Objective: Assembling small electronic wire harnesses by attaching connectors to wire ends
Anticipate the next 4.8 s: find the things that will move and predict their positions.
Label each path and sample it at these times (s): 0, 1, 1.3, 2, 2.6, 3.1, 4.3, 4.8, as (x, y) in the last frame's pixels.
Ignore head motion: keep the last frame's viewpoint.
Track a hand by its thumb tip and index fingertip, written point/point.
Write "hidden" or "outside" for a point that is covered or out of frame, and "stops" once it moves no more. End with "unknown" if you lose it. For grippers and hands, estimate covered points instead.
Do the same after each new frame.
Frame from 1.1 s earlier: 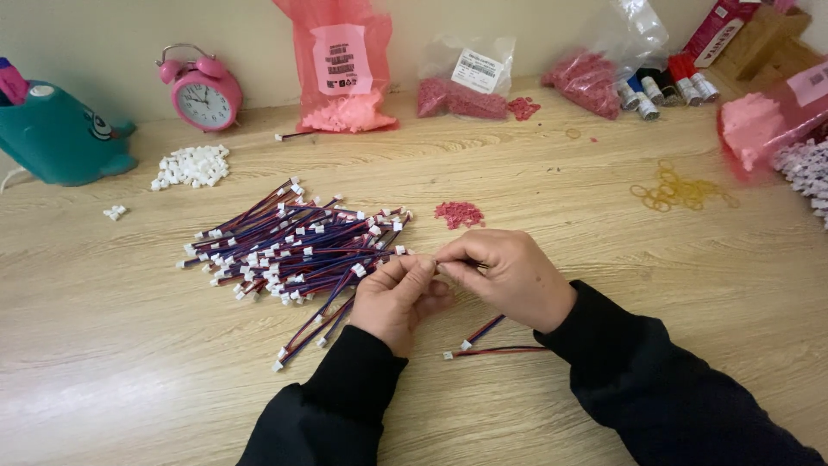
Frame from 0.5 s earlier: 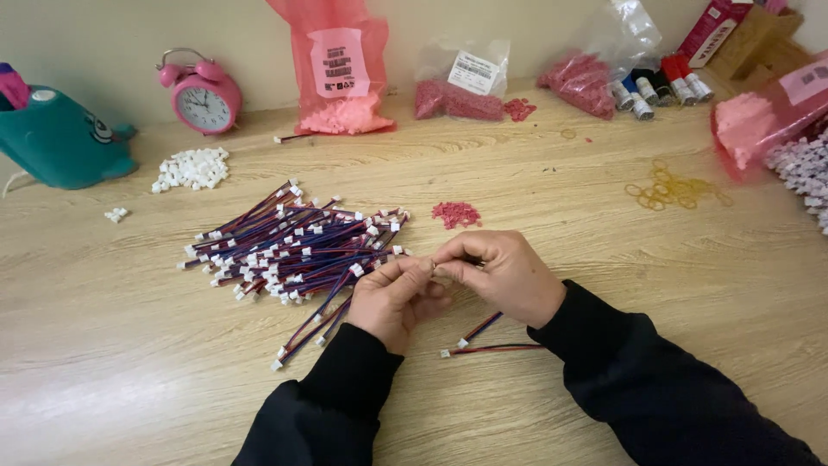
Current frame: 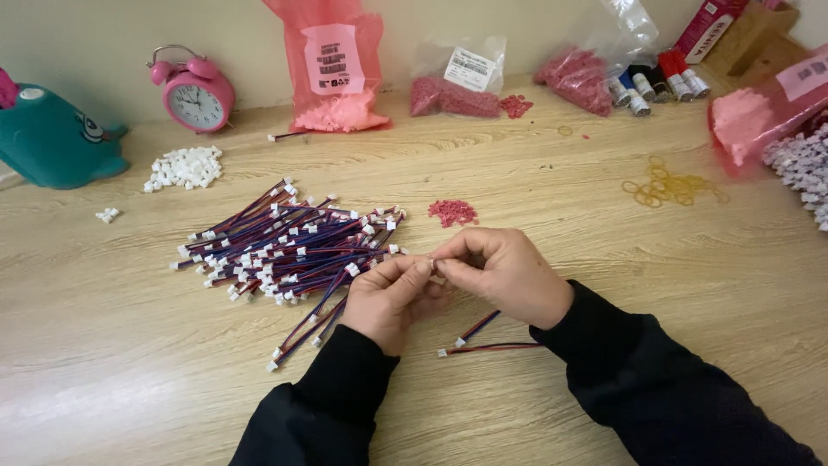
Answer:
red and blue wire harness with white connectors: (494, 311) (485, 293) (480, 280) (472, 285) (438, 270) (450, 254) (457, 246) (442, 262)
left hand: (429, 264)/(434, 266) (463, 312)/(457, 282) (448, 291)/(452, 283) (432, 284)/(436, 274) (420, 268)/(422, 259) stops
right hand: (438, 267)/(429, 261) (487, 292)/(496, 290) (493, 241)/(496, 233) (484, 222)/(490, 215) (441, 282)/(433, 269) (433, 282)/(424, 278) (437, 274)/(441, 271) (446, 264)/(437, 261)

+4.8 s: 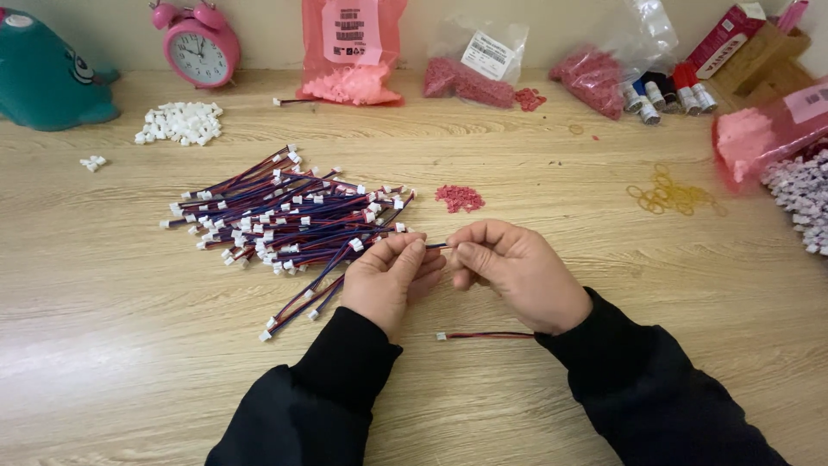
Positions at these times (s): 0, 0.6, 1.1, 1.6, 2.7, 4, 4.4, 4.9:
red and blue wire harness with white connectors: (450, 245) (449, 252) (462, 251) (467, 256) (468, 259) (442, 242) hidden hidden
red and blue wire harness with white connectors: (494, 334) (494, 334) (494, 334) (494, 334) (494, 334) (494, 334) (484, 312) (491, 272)
left hand: (421, 244)/(423, 238) (423, 246)/(426, 242) (427, 249)/(422, 237) (435, 253)/(427, 238) (433, 257)/(426, 239) (391, 238)/(392, 216) (403, 275)/(409, 250) (443, 264)/(449, 259)
right hand: (457, 246)/(447, 242) (451, 262)/(452, 242) (446, 253)/(445, 246) (445, 261)/(439, 248) (450, 264)/(442, 256) (477, 288)/(471, 264) (478, 313)/(489, 313) (503, 200)/(497, 196)

